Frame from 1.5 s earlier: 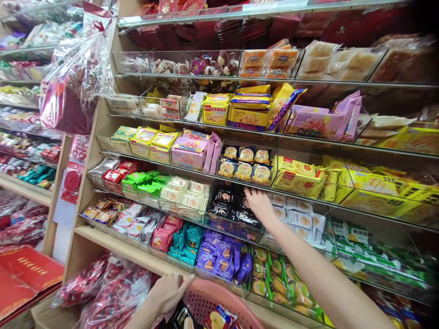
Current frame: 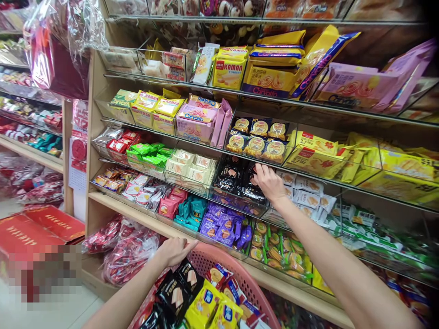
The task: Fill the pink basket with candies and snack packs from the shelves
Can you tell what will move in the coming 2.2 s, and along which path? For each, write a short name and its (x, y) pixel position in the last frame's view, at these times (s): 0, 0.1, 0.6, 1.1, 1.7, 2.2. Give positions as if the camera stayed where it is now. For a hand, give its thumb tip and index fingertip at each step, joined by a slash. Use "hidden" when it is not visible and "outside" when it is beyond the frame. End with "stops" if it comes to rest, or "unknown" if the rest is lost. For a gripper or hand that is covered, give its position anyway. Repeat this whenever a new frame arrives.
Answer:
small black snack packet: hidden hidden (257, 174) (262, 178) (263, 184) (182, 281)
right hand: (257, 174)/(257, 164) (257, 175)/(256, 164) (259, 177)/(260, 164) (263, 183)/(262, 168) (261, 198)/(268, 178) (195, 305)/(182, 305)

